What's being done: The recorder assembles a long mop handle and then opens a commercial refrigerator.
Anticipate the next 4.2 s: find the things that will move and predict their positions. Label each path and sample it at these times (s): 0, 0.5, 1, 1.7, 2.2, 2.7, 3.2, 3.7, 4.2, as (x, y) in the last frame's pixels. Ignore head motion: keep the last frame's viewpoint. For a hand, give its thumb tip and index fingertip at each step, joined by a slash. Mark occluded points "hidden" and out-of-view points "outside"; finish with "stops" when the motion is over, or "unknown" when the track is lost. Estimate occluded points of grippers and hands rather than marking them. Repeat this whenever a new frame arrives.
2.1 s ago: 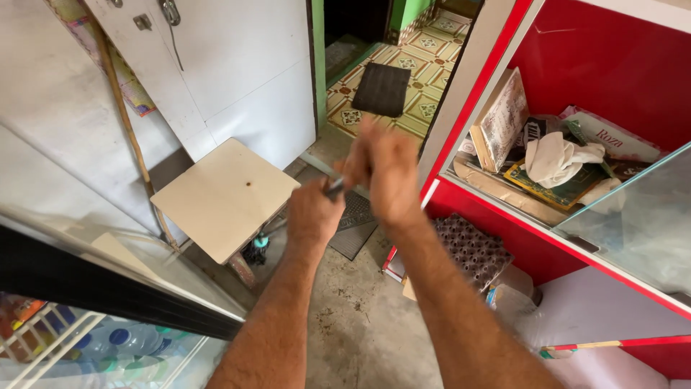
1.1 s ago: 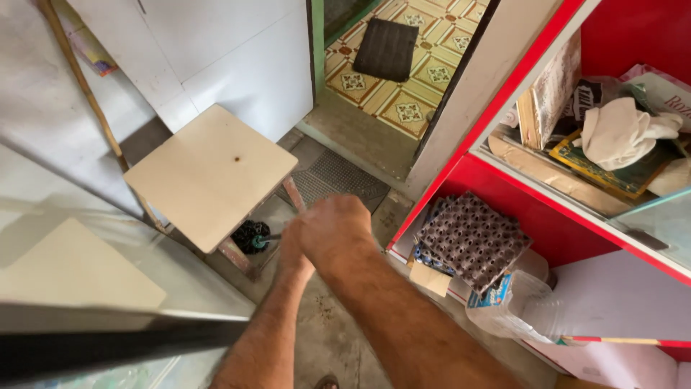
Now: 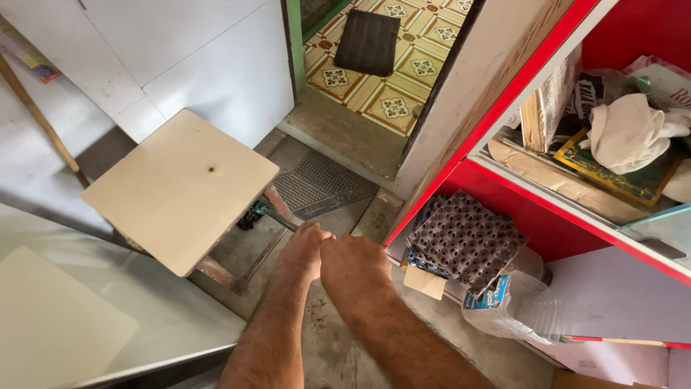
long-handled black string mop: (275, 216) (244, 247) (253, 268) (273, 232) (248, 242) (262, 223) (286, 231) (248, 283) (279, 254)
left hand: (315, 256)/(329, 237) (320, 243)/(318, 251) (342, 233)/(335, 245) (335, 256)/(335, 247) (307, 259)/(304, 257) (307, 228)/(301, 229) (350, 250)/(346, 246) (339, 264)/(325, 261) (354, 231)/(351, 227)
right hand: (341, 268)/(341, 263) (335, 245)/(323, 247) (331, 239)/(338, 225) (341, 261)/(338, 256) (323, 292)/(319, 282) (317, 256)/(311, 251) (369, 293)/(361, 275) (348, 270)/(330, 273) (370, 242)/(367, 243)

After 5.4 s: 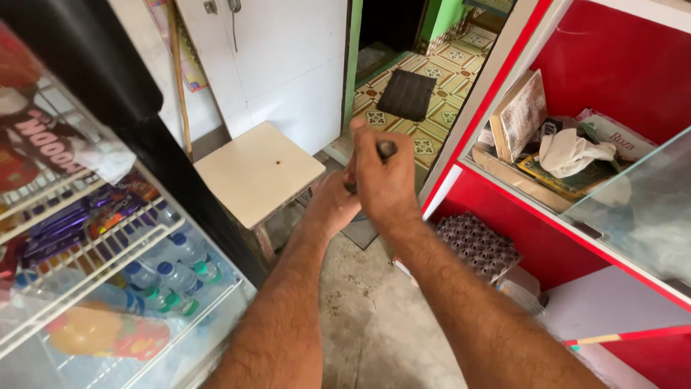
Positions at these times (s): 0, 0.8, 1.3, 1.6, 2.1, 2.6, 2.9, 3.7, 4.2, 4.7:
long-handled black string mop: (352, 186) (346, 296) (347, 319) (323, 317) (363, 296) (388, 293) (383, 290) (408, 287) outside outside
left hand: (376, 188)/(361, 203) (416, 291)/(411, 264) (427, 308)/(419, 307) (397, 329)/(395, 329) (446, 319)/(447, 314) (447, 325)/(446, 322) (440, 314)/(442, 317) (485, 334)/(468, 336) outside outside
right hand: (355, 122)/(356, 170) (390, 267)/(399, 282) (436, 316)/(439, 314) (421, 342)/(414, 343) (472, 341)/(471, 342) (465, 353)/(468, 352) (425, 338)/(426, 321) (523, 310)/(508, 342) outside outside

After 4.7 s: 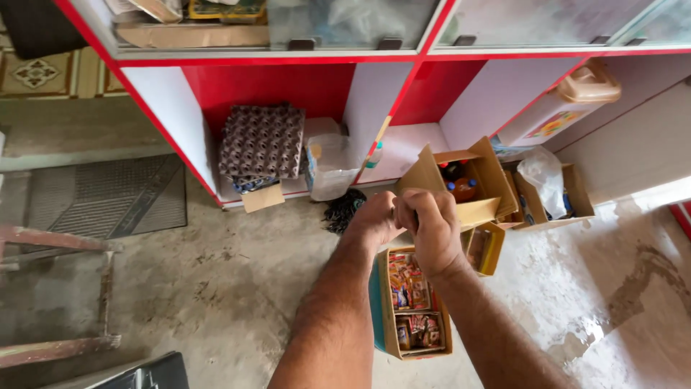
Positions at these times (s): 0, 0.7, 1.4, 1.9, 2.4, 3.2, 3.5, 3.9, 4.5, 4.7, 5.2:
long-handled black string mop: (344, 212) (213, 240) (214, 232) (324, 206) (406, 202) (190, 251) (176, 262) (192, 254) (198, 248) (193, 250) (198, 247)
left hand: (411, 224)/(399, 222) (295, 222)/(286, 229) (293, 213)/(287, 224) (408, 193)/(405, 189) (482, 219)/(461, 214) (287, 193)/(273, 208) (264, 195)/(259, 197) (271, 211)/(262, 210) (286, 214)/(275, 217) (292, 202)/(281, 196) (291, 189)/(291, 185)
right hand: (412, 193)/(419, 228) (260, 198)/(280, 232) (259, 184)/(270, 217) (406, 148)/(419, 187) (500, 180)/(500, 211) (245, 143)/(257, 180) (195, 171)/(191, 203) (234, 207)/(242, 217) (261, 205)/(267, 193) (246, 196)/(261, 184) (250, 192)/(263, 180)

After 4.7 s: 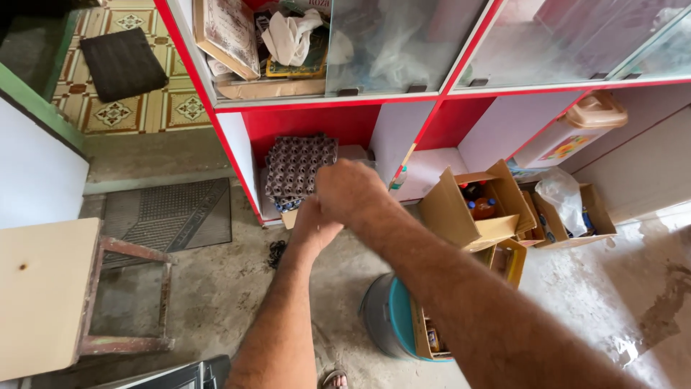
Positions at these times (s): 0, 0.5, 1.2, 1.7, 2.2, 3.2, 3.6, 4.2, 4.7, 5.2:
long-handled black string mop: (278, 253) (281, 251) (282, 260) (287, 252) (301, 253) (305, 288) (359, 269) (279, 300) (279, 296) (345, 257)
left hand: (354, 214)/(342, 209) (352, 203)/(349, 199) (360, 209)/(355, 211) (365, 191)/(357, 181) (372, 196)/(363, 210) (364, 216)/(359, 233) (436, 209)/(426, 228) (351, 220)/(342, 239) (330, 222)/(334, 238) (418, 204)/(408, 216)
right hand: (326, 208)/(336, 198) (329, 204)/(338, 194) (342, 202)/(352, 196) (326, 175)/(341, 179) (364, 152)/(372, 180) (339, 184)/(357, 214) (417, 176)/(438, 206) (326, 186)/(348, 214) (305, 188)/(326, 219) (398, 166)/(421, 196)

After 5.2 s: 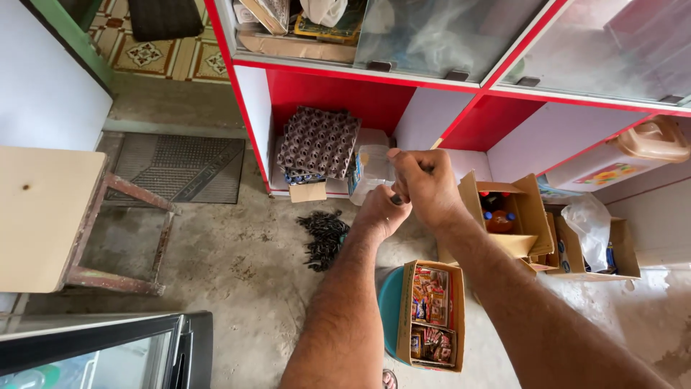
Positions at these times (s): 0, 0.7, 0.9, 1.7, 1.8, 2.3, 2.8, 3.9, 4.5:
long-handled black string mop: (326, 238) (200, 288) (217, 278) (313, 242) (294, 248) (224, 273) hidden (307, 246) (344, 255)
left hand: (413, 197)/(401, 209) (287, 203)/(281, 230) (293, 212)/(287, 234) (389, 201)/(382, 218) (374, 198)/(366, 205) (304, 214)/(298, 226) (292, 200)/(306, 209) (377, 202)/(364, 216) (383, 202)/(380, 199)
right hand: (394, 152)/(412, 188) (239, 175)/(252, 204) (255, 179)/(269, 208) (368, 161)/(384, 195) (348, 151)/(364, 183) (275, 179)/(289, 214) (273, 200)/(291, 221) (354, 153)/(364, 188) (351, 139)/(362, 181)

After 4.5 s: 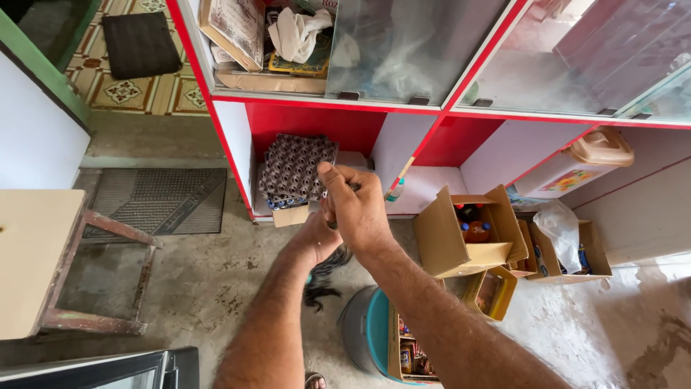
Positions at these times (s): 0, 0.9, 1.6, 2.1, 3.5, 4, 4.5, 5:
long-handled black string mop: (324, 276) (339, 258) (254, 281) (345, 268) (394, 249) (387, 261) (350, 251) (326, 249)
left hand: (361, 222)/(359, 219) (379, 227)/(387, 224) (344, 240)/(322, 259) (415, 233)/(411, 235) (424, 225)/(432, 219) (418, 219)/(404, 206) (407, 233)/(395, 241) (438, 246)/(436, 239)
right hand: (324, 166)/(336, 204) (345, 217)/(365, 243) (341, 185)/(347, 220) (393, 187)/(394, 208) (424, 202)/(437, 227) (430, 156)/(428, 185) (417, 173)/(411, 206) (429, 184)/(421, 199)

